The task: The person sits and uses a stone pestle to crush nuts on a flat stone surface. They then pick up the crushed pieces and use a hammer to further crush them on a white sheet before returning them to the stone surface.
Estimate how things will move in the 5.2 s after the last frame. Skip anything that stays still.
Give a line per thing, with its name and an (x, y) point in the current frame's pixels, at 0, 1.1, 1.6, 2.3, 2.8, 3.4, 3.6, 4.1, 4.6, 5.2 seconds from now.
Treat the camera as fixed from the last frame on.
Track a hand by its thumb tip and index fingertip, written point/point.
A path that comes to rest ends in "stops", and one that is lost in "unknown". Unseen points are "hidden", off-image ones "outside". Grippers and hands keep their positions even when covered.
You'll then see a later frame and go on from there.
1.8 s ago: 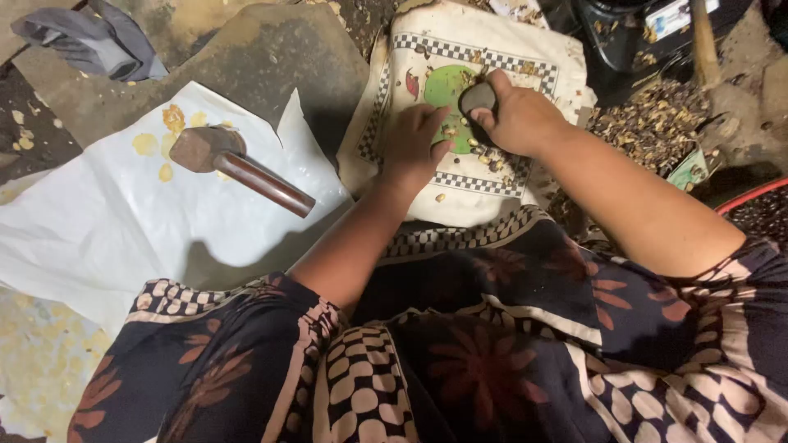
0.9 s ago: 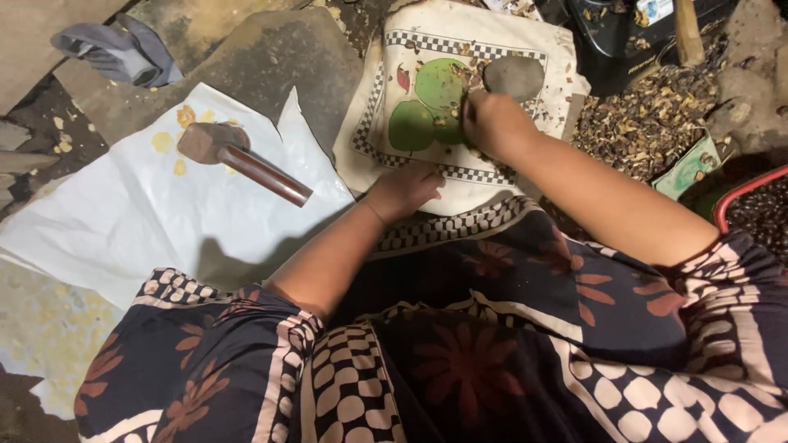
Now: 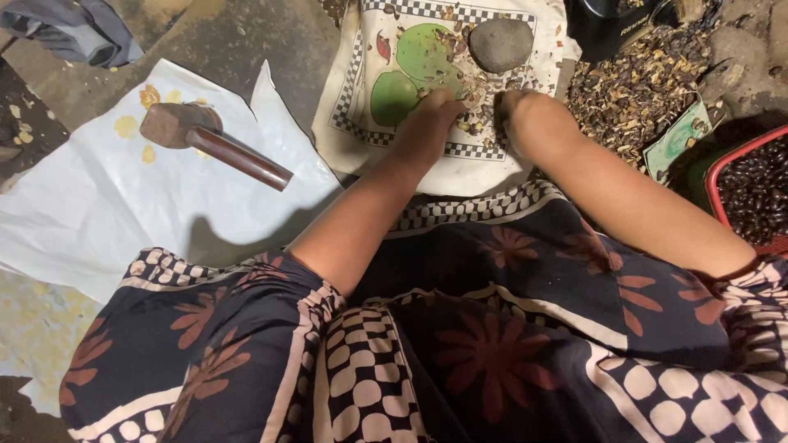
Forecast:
hammer with brown handle: (207, 141) (207, 141) (207, 141) (207, 141) (207, 141) (207, 141) (207, 141) (207, 141) (207, 141) (188, 128)
handful of pale nut kernels: hidden hidden hidden hidden (444, 101) (438, 94) (457, 92) (442, 90) hidden hidden
left hand: (461, 111)/(463, 119) (440, 91)/(440, 111) (469, 84)/(474, 100) (438, 88)/(440, 90) (434, 80)/(450, 69) (409, 64)/(440, 50) (430, 60)/(465, 55) (442, 56)/(454, 57) outside (151, 172)/(154, 157)
right hand: (528, 139)/(510, 120) (491, 125)/(484, 115) (468, 110)/(463, 107) (469, 103)/(486, 113) (467, 127)/(458, 118) (482, 78)/(474, 76) (453, 93)/(447, 83) (459, 70)/(454, 73) (437, 34)/outside (190, 138)/(197, 134)

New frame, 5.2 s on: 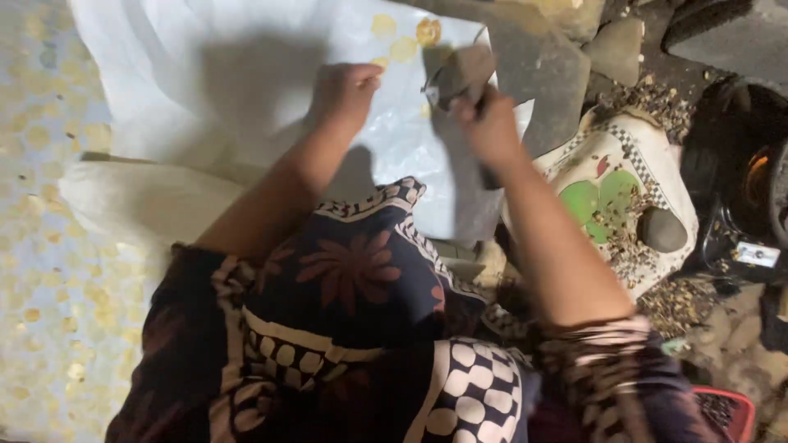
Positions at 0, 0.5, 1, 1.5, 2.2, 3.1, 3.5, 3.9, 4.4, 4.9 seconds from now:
hammer with brown handle: (470, 96) (535, 11) (462, 50) (453, 48) (408, 80) (399, 73) (413, 40) (383, 50) (381, 69) (453, 167)
left hand: (372, 80)/(382, 69) (418, 75)/(419, 67) (371, 104)/(368, 82) (358, 85)/(368, 76) (358, 95)/(354, 90) (354, 98)/(346, 95) (335, 103)/(341, 95) (314, 91)/(314, 93) (318, 97)/(318, 81) (353, 101)/(372, 54)
right hand: (461, 102)/(460, 101) (520, 32)/(530, 45) (449, 62)/(477, 66) (442, 66)/(465, 49) (403, 103)/(429, 92) (394, 92)/(418, 95) (404, 84)/(401, 100) (378, 72)/(409, 71) (379, 95)/(405, 84) (446, 184)/(466, 180)

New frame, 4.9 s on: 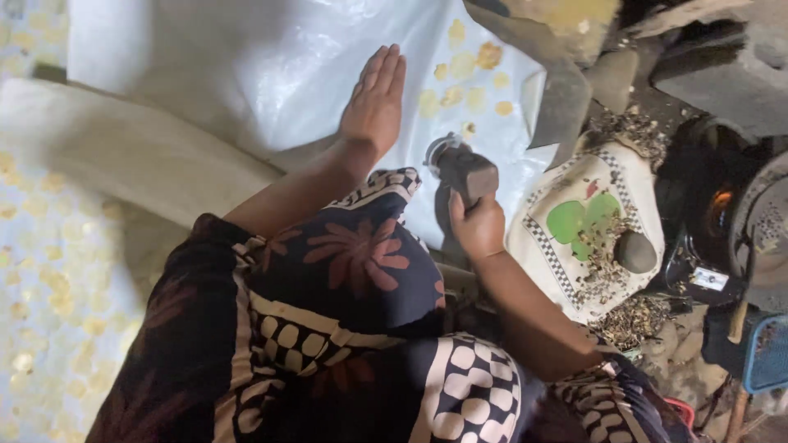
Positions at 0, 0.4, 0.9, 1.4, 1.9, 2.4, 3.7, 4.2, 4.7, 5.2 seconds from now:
hammer with brown handle: (465, 180) (479, 159) (508, 65) (452, 56) (443, 49) (472, 17) (445, 38) (434, 54) outside (422, 10)
left hand: (376, 101)/(401, 57) (407, 100)/(396, 59) (414, 55)/(428, 0) (404, 108)/(395, 54) (365, 99)/(388, 88) (403, 82)/(401, 36) (362, 79)/(359, 77) (355, 101)/(353, 103) (383, 59)/(376, 0) (351, 83)/(348, 55)
right hand: (456, 195)/(474, 193) (473, 179)/(493, 184) (492, 81)/(507, 90) (440, 75)/(468, 68) (430, 64)/(454, 61) (458, 38)/(472, 48) (430, 65)/(459, 66) (420, 81)/(448, 73) outside (407, 33)/(434, 38)

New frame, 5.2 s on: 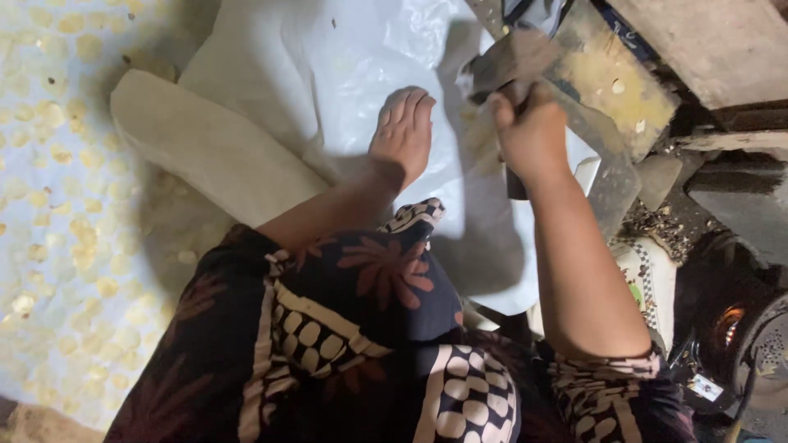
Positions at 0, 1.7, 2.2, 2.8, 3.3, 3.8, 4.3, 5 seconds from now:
hammer with brown handle: (513, 79) (565, 219) stops
slotted ladle with wooden handle: hidden (772, 408) (787, 424) outside outside outside outside outside
left hand: (427, 124)/(432, 99) (639, 343)/(642, 338) (586, 374)/(587, 360) (579, 366)/(569, 351) (581, 367)/(568, 350) (611, 371)/(596, 361) (625, 338)/(647, 304) (623, 317)/(628, 314)
right hand: (499, 97)/(520, 107) (746, 423)/(751, 419) (756, 442)/(759, 427) outside outside outside/(772, 441) (655, 373)/(683, 344) (607, 319)/(609, 317)

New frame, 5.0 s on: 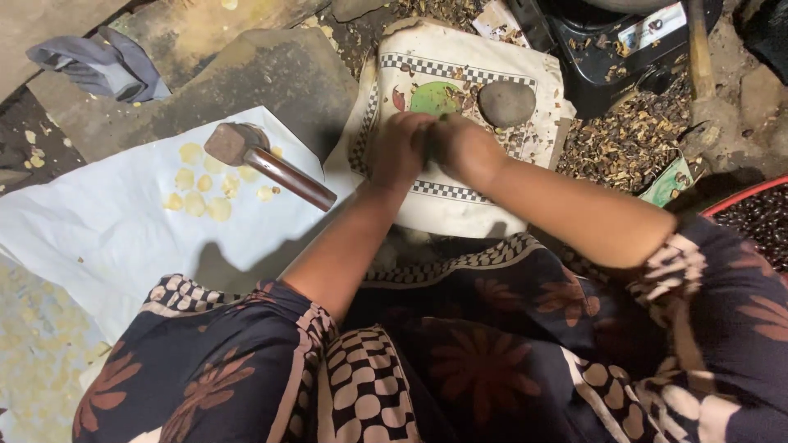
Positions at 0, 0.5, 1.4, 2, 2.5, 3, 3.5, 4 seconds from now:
round grey stone pestle: (506, 102) (495, 100) (463, 190) stops
hammer with brown handle: (261, 160) (261, 160) (261, 160) (254, 158) (3, 133) (108, 140) (202, 176) (230, 186)
slotted ladle with wooden handle: (699, 47) (699, 47) (699, 47) hidden hidden hidden hidden outside
left hand: (435, 126)/(440, 115) (451, 126)/(471, 111) (421, 104)/(417, 123) (79, 180)/(91, 182) (158, 165)/(151, 162) (145, 212)/(125, 204) (155, 206)/(146, 200) (61, 189)/(66, 179)
right hand: (439, 139)/(439, 134) (495, 124)/(492, 84) (544, 156)/(539, 166) (267, 181)/(282, 150) (5, 150)/(18, 135) (124, 160)/(138, 139) (209, 194)/(226, 170) (585, 48)/(605, 26)

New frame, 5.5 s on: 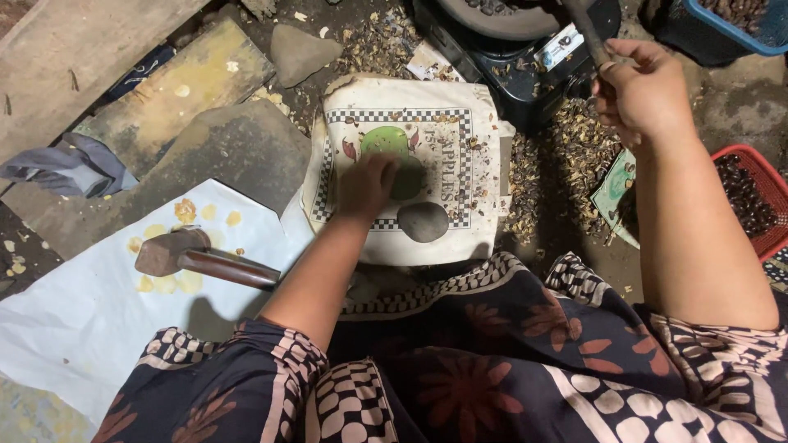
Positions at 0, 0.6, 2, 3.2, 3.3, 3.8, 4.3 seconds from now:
slotted ladle with wooden handle: (584, 27) (553, 35) (551, 36) (481, 65) (460, 85) (518, 60) (573, 37)
left hand: (396, 164)/(393, 161) (396, 170)/(392, 168) (393, 172)/(390, 171) (354, 92)/(380, 91) (352, 100)/(387, 98) (409, 168)/(411, 170) (398, 170)/(396, 163)
right hand: (608, 63)/(604, 46) (584, 71)/(582, 59) (588, 75)/(594, 67) (576, 138)/(575, 119) (578, 157)/(576, 134) (633, 45)/(620, 27) (579, 63)/(579, 32)

